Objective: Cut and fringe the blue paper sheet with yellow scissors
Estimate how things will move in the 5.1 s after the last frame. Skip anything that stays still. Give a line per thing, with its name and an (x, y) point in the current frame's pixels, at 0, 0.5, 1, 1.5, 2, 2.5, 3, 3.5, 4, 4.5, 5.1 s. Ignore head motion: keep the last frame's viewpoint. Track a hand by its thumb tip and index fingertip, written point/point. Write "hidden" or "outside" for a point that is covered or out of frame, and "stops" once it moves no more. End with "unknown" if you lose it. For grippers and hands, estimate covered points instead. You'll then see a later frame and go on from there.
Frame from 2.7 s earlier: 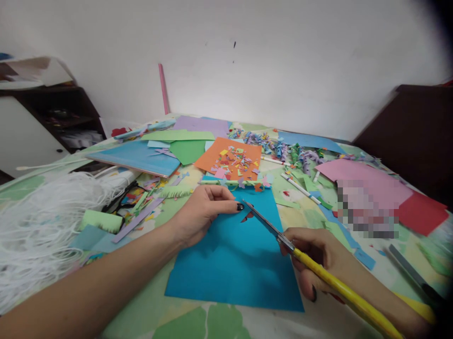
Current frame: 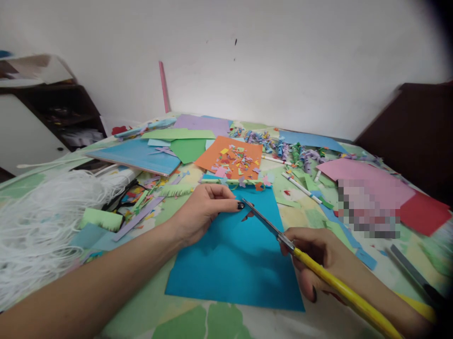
right hand: (281, 285)/(288, 262) (282, 290)/(285, 261) (282, 284)/(285, 260) (286, 290)/(289, 263) (292, 291)/(289, 264) (280, 285)/(288, 263) (284, 291)/(288, 264) (287, 293)/(288, 264) (284, 292)/(288, 264) (280, 283)/(286, 263) (290, 285)/(288, 262)

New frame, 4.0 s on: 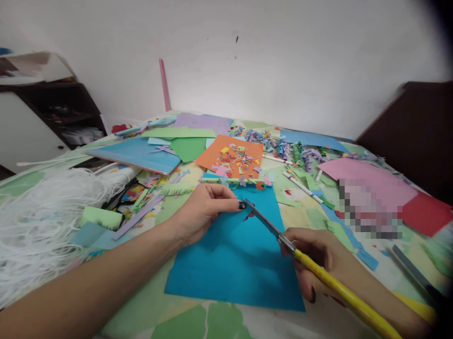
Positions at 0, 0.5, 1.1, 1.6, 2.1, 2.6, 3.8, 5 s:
right hand: (285, 292)/(289, 264) (281, 283)/(287, 263) (292, 285)/(289, 261) (287, 291)/(290, 263) (281, 278)/(290, 263) (282, 283)/(289, 263) (284, 287)/(290, 264) (287, 284)/(288, 263)

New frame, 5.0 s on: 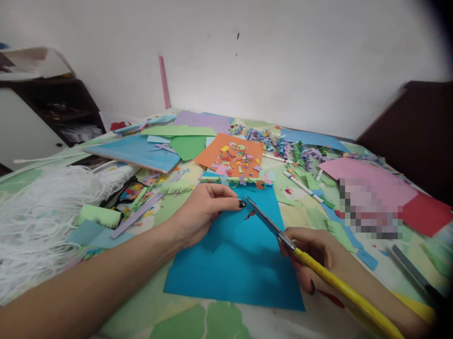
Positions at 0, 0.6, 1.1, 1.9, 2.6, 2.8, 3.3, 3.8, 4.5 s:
right hand: (287, 284)/(288, 263) (284, 286)/(292, 263) (292, 277)/(288, 261) (285, 295)/(289, 263) (284, 277)/(291, 263) (283, 277)/(291, 264) (282, 277)/(290, 265) (286, 287)/(292, 263) (279, 278)/(291, 265)

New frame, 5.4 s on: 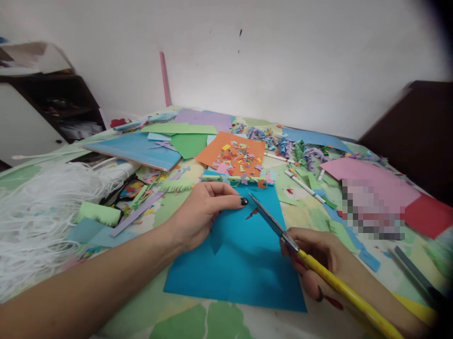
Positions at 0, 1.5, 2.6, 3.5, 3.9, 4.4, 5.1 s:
right hand: (287, 281)/(291, 263) (283, 283)/(290, 263) (282, 277)/(289, 265) (307, 285)/(291, 265) (291, 285)/(293, 268) (285, 277)/(289, 267) (286, 282)/(293, 267)

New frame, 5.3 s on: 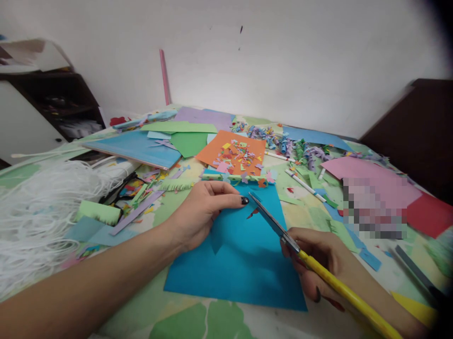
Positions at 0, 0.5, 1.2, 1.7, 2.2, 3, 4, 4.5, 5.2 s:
right hand: (287, 281)/(293, 266) (287, 275)/(293, 267) (299, 284)/(295, 268) (293, 280)/(296, 268) (288, 285)/(294, 266) (290, 297)/(293, 267) (286, 295)/(293, 268) (281, 269)/(290, 267) (294, 292)/(289, 266)

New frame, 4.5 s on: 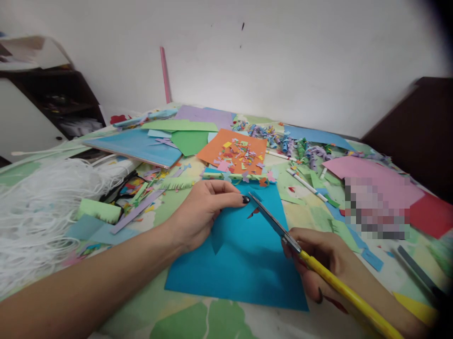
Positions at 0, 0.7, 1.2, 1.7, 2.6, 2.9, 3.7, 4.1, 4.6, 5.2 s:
right hand: (283, 269)/(292, 267) (297, 292)/(291, 266) (289, 282)/(294, 266) (283, 272)/(292, 268) (291, 291)/(298, 270) (285, 293)/(292, 267) (297, 283)/(293, 266) (293, 291)/(295, 268) (283, 286)/(292, 267) (288, 290)/(294, 268)

